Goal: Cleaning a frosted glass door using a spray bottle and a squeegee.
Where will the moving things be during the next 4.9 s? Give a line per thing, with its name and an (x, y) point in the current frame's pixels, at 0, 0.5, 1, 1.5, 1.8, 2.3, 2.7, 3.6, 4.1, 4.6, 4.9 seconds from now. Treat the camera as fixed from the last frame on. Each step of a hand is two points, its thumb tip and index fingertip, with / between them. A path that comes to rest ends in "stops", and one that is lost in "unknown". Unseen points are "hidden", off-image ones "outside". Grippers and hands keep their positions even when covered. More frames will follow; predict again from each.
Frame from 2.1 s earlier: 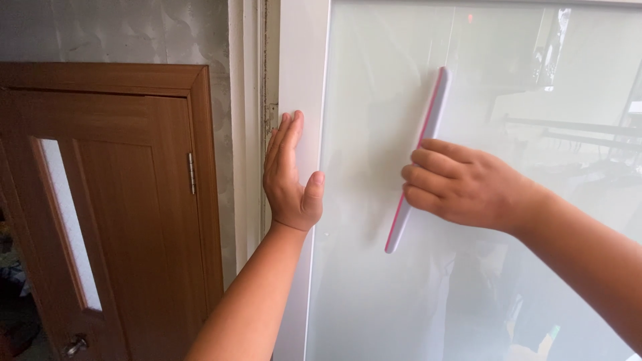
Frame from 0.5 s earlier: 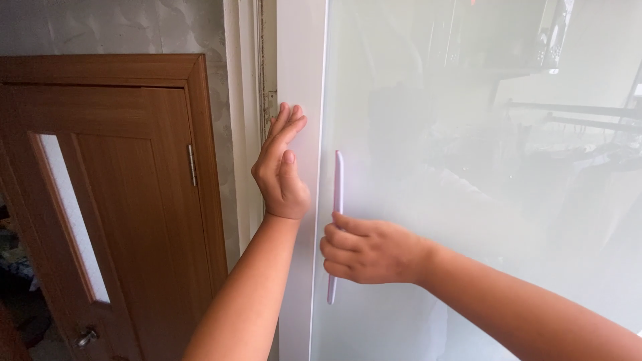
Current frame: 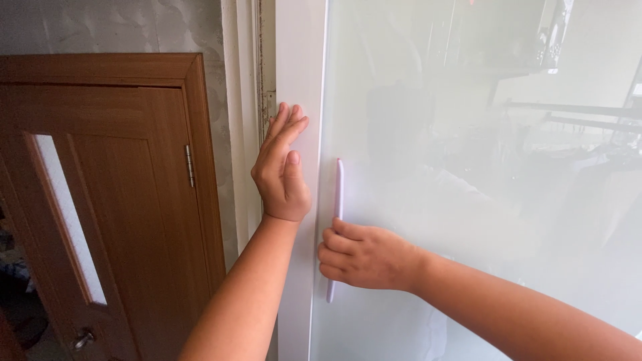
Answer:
white squeegee with pink blade: (336, 231) (406, 212) (328, 117) (410, 122) (450, 133) (323, 147) (326, 147) (367, 181) (352, 179) (456, 239) outside
left hand: (291, 153)/(308, 121) (298, 156)/(308, 121) (305, 157)/(309, 119) (301, 158)/(307, 120) (302, 154)/(304, 121) (292, 156)/(303, 120) (289, 155)/(301, 120) (294, 160)/(307, 122) (298, 161)/(311, 123) (283, 180)/(296, 137) outside
right hand: (331, 257)/(329, 257) (395, 238)/(396, 241) (320, 134)/(323, 139) (399, 145)/(403, 149) (441, 145)/(448, 160) (316, 167)/(320, 173) (321, 167)/(320, 171) (358, 205)/(359, 206) (347, 202)/(349, 205) (444, 270)/(438, 274) outside

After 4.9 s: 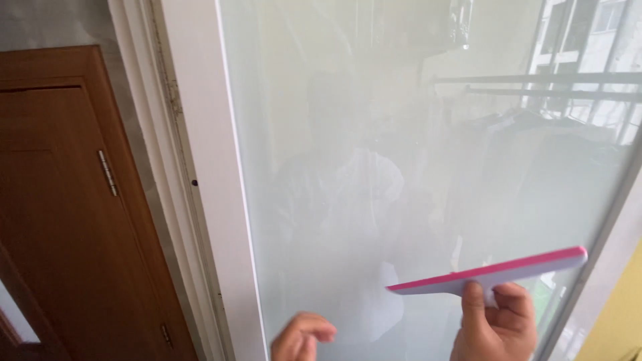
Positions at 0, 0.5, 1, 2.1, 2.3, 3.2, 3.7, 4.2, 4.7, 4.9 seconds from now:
white squeegee with pink blade: (488, 278) (444, 319) (475, 298) (614, 86) (616, 87) (579, 86) (608, 76) (595, 81) (527, 79) (596, 78)
left hand: (312, 328)/(327, 321) (454, 310)/(472, 333) (469, 287)/(462, 274) (616, 87)/(592, 86) (619, 84)/(596, 82) (588, 83)/(558, 85) (616, 64)/(589, 67) (604, 58)/(569, 81) (532, 65)/(503, 98) (603, 60)/(565, 92)
right hand: (469, 280)/(483, 284) (457, 301)/(445, 308) (519, 265)/(513, 259) outside/(625, 106) outside/(619, 106) (624, 92)/(593, 120) (628, 92)/(598, 120) (624, 95)/(596, 121) stops

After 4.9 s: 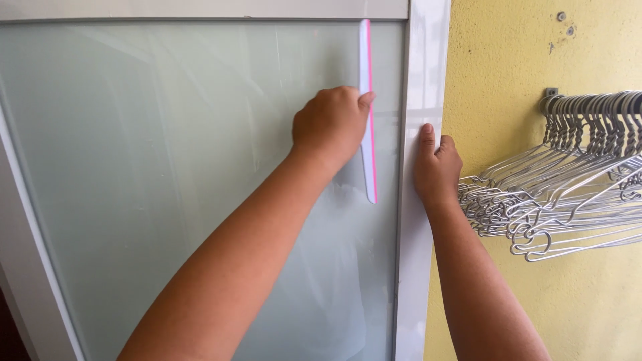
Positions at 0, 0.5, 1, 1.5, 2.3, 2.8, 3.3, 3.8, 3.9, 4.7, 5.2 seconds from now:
white squeegee with pink blade: (366, 112) (394, 124) (303, 138) (398, 144) (306, 163) (388, 153) (391, 153) (315, 160) (341, 152) (335, 146) (303, 138)
left hand: (362, 97)/(352, 125) (390, 109)/(377, 131) (304, 123)/(293, 149) (396, 128)/(382, 153) (310, 150)/(296, 176) (381, 143)/(369, 165) (386, 147)/(375, 167) (313, 154)/(300, 175) (337, 147)/(323, 168) (335, 138)/(320, 159) (297, 121)/(281, 148)
right hand: (429, 127)/(428, 149) (430, 126)/(428, 148) (432, 127)/(430, 147) (430, 126)/(428, 146) (431, 129)/(429, 147) (434, 129)/(431, 148) (434, 129)/(432, 147) (435, 128)/(432, 147) (435, 128)/(431, 146) (435, 129)/(432, 147) (440, 118)/(434, 138)

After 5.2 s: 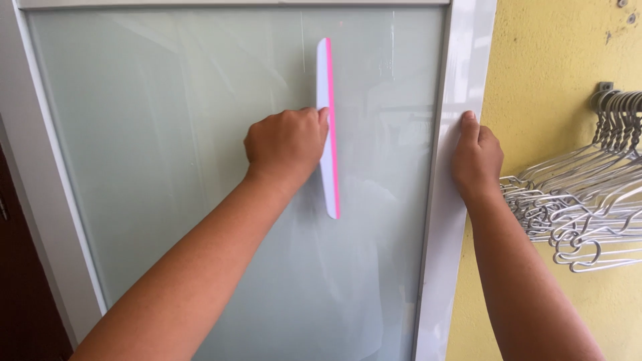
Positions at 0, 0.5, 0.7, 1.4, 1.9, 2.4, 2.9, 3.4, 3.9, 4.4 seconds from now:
white squeegee with pink blade: (326, 128) (412, 102) (416, 99) (324, 107) (329, 48) (338, 19) (337, 8) (338, 35) (371, 76) (406, 102)
left hand: (320, 110)/(304, 138) (408, 82)/(393, 110) (409, 86)/(399, 112) (319, 94)/(308, 122) (314, 51)/(328, 86) (333, 19)/(348, 43) (333, 21)/(342, 27) (337, 42)/(344, 59) (359, 62)/(357, 81) (404, 93)/(422, 20)
right hand: (473, 111)/(465, 133) (475, 58)/(464, 85) (473, 57)/(464, 86) (473, 56)/(466, 87) (472, 55)/(465, 86) (469, 57)/(463, 87) (471, 58)/(461, 97) (470, 61)/(462, 90) (467, 61)/(460, 90) (464, 59)/(456, 97)

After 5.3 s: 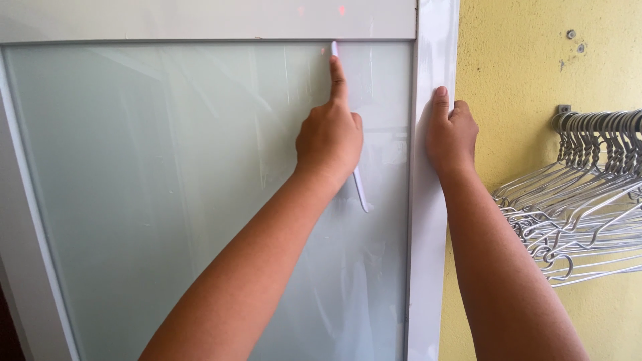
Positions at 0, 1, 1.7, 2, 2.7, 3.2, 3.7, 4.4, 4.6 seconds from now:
white squeegee with pink blade: (348, 128) (371, 128) (407, 151) (414, 156) (323, 143) (295, 161) (273, 148) (319, 45) (327, 45)
left hand: (344, 118)/(333, 60) (370, 119)/(363, 62) (406, 143)/(407, 89) (403, 150)/(408, 96) (322, 137)/(317, 82) (285, 151)/(278, 144) (243, 151)/(271, 157) (73, 131)/(47, 97) (60, 128)/(31, 86)
right hand: (445, 91)/(440, 124) (449, 90)/(445, 124) (451, 89)/(447, 115) (453, 89)/(447, 116) (453, 89)/(450, 122) (367, 158)/(378, 105) (270, 146)/(247, 132) (323, 44)/(315, 49) (337, 44)/(326, 48)

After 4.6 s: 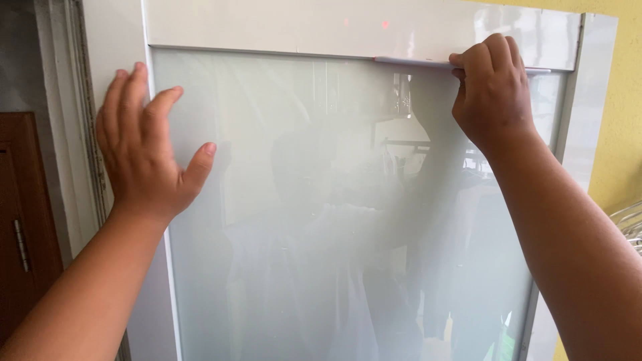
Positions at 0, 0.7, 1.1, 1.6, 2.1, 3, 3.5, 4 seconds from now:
white squeegee with pink blade: (463, 67) (474, 154) (516, 75) (486, 129) (558, 147) (452, 159) (552, 157) (557, 151)
left hand: (211, 142)/(180, 95) (206, 133)/(173, 94) (210, 135)/(177, 100) (207, 139)/(171, 103) (217, 152)/(173, 108) (220, 154)/(180, 112) stops
right hand: (473, 67)/(466, 71) (484, 154)/(476, 158) (528, 82)/(520, 77) (500, 135)/(491, 136) (569, 137)/(579, 135) (462, 163)/(452, 138) (559, 154)/(562, 125) (555, 142)/(560, 112)

